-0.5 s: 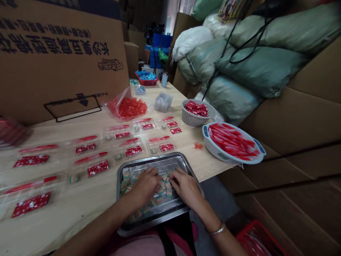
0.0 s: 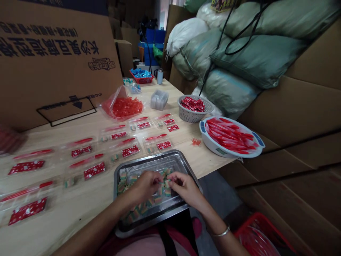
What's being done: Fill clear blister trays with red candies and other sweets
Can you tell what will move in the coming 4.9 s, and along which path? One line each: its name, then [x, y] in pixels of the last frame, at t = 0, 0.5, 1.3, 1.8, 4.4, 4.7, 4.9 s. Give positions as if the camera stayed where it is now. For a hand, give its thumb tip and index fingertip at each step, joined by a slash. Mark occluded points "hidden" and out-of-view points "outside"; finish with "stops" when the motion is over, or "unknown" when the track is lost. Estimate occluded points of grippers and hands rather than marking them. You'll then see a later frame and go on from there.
small green and tan candy cube: [165, 179] [160, 188] [155, 190] hidden hidden hidden hidden
left hand: [159, 187]/[165, 189] [163, 192]/[161, 189] [160, 194]/[157, 191] [152, 190]/[147, 183] unknown
right hand: [169, 182]/[168, 182] [160, 188]/[161, 188] [159, 190]/[158, 194] [163, 194]/[159, 197] [62, 164]/[65, 171] [49, 168]/[51, 176] [81, 158]/[81, 159]

